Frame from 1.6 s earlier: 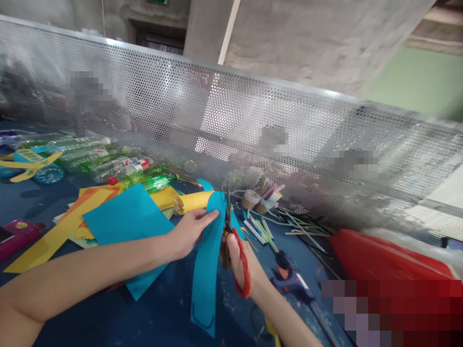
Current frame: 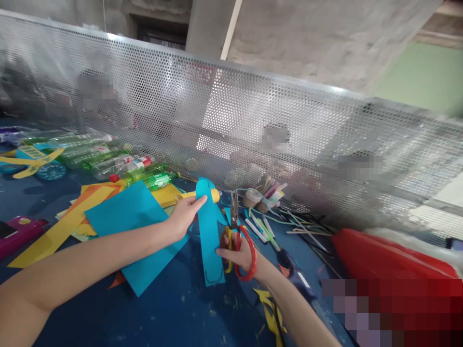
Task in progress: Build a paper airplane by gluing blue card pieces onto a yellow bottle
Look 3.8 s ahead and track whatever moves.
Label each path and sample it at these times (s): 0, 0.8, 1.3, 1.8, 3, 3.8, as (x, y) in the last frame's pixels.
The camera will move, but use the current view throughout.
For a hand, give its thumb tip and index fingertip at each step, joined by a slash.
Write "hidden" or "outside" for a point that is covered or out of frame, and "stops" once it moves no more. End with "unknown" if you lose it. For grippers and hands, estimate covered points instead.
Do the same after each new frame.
blue card strip with rounded ends: (209, 234) (225, 239) (204, 224) (196, 242) (212, 258) (211, 258)
red and yellow handled scissors: (236, 228) (255, 217) (240, 224) (234, 228) (229, 232) (229, 232)
left hand: (209, 197)/(208, 207) (223, 239)/(224, 236) (222, 205)/(219, 203) (221, 205)/(220, 207) (218, 208)/(222, 211) (220, 210)/(223, 214)
right hand: (216, 248)/(227, 245) (240, 220)/(237, 227) (239, 223)/(225, 233) (232, 227)/(220, 237) (226, 233)/(228, 252) (227, 229)/(224, 252)

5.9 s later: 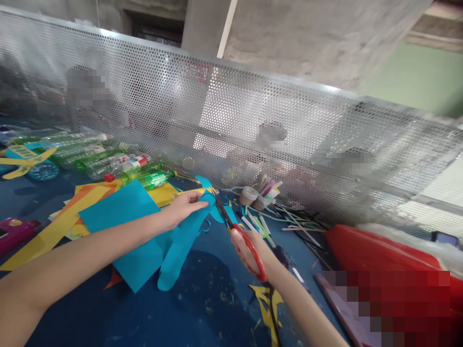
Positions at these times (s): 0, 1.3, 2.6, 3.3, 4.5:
blue card strip with rounded ends: (182, 241) (193, 189) (185, 198) (185, 198) (184, 189)
left hand: (210, 202)/(213, 200) (205, 188)/(201, 198) (209, 201)/(209, 211) (208, 201)/(209, 211) (207, 193)/(208, 207)
right hand: (229, 228)/(238, 249) (228, 226)/(223, 249) (227, 229)/(207, 242) (225, 229)/(212, 245) (225, 230)/(222, 251)

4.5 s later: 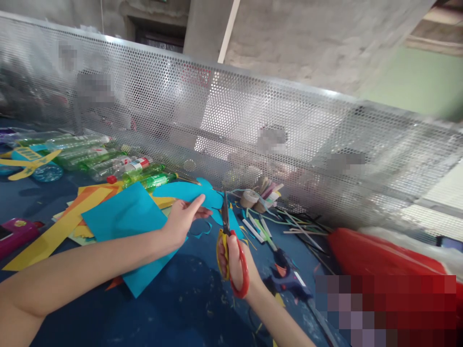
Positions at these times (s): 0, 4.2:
blue card strip with rounded ends: (185, 191) (210, 212)
red and yellow handled scissors: (227, 234) (242, 224)
left hand: (208, 195)/(209, 209) (221, 228)/(221, 226)
right hand: (226, 232)/(223, 253) (215, 234)/(231, 239)

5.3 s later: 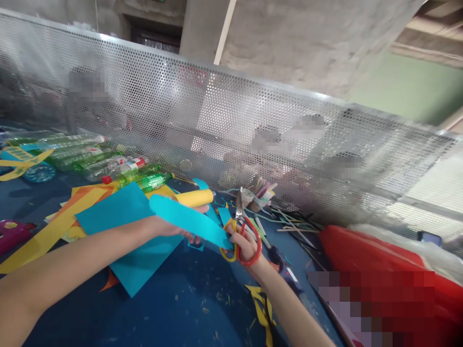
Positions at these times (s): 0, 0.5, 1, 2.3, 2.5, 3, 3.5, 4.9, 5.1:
blue card strip with rounded ends: (190, 220) (179, 257) (193, 261) (206, 258) (206, 258) (205, 259) stops
red and yellow handled scissors: (240, 225) (242, 221) hidden (222, 230) (222, 230) (222, 230) (222, 231) (243, 230) (239, 233)
left hand: (209, 207)/(212, 229) (213, 234)/(209, 238) (209, 219)/(211, 221) (211, 209)/(214, 214) (211, 209)/(213, 215) (211, 209)/(213, 214) (210, 210)/(213, 215) (209, 218)/(211, 221) (210, 220)/(210, 224)
right hand: (228, 236)/(231, 235) (223, 226)/(224, 233) unknown

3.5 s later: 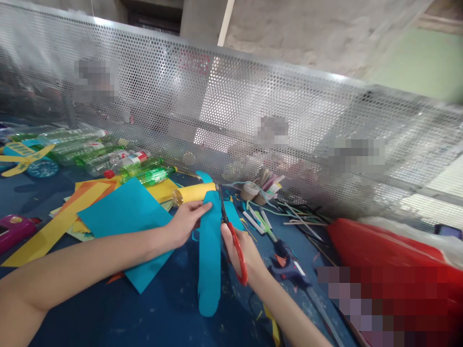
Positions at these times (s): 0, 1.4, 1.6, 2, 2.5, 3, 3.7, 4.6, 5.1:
blue card strip with rounded ends: (211, 254) (212, 257) (210, 256) (208, 244) (213, 217) (213, 219) (212, 222) stops
red and yellow handled scissors: (226, 225) (249, 224) (244, 226) (240, 226) stops
left hand: (214, 203)/(217, 209) (213, 212)/(215, 215) (214, 213)/(214, 217) (206, 205)/(205, 206) (210, 211)/(212, 212) (212, 214)/(214, 216) (212, 216)/(212, 222) stops
right hand: (221, 225)/(228, 245) (246, 225)/(251, 237) (243, 232)/(247, 232) (224, 241)/(211, 228) (215, 231)/(221, 243) (215, 231)/(221, 245) (216, 229)/(217, 234) (213, 233)/(221, 241) (213, 232)/(221, 243)

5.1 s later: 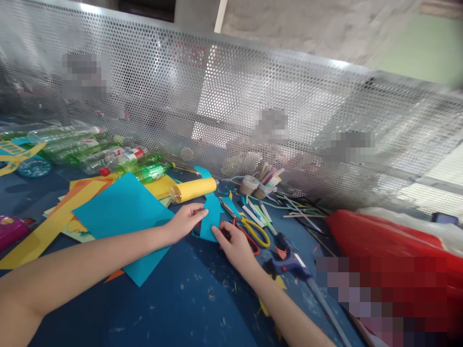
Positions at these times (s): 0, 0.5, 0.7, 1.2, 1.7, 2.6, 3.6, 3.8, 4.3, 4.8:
blue card strip with rounded ends: (211, 219) (212, 219) (214, 215) (232, 226) (237, 225) (216, 222) (218, 218) stops
left hand: (211, 210)/(208, 218) (211, 211)/(211, 217) (210, 208)/(212, 214) (204, 208)/(204, 201) (207, 209)/(207, 204) (200, 197)/(212, 210) (213, 215)/(213, 207) (213, 215)/(213, 207) (214, 216)/(217, 212) (214, 214)/(215, 211)
right hand: (213, 228)/(221, 238) (213, 228)/(222, 240) (214, 226)/(221, 238) (242, 217)/(241, 224) (239, 213)/(237, 212) (233, 214)/(231, 215) (228, 218)/(231, 211) (228, 217)/(233, 209) (229, 216)/(233, 212) (232, 214)/(232, 212)

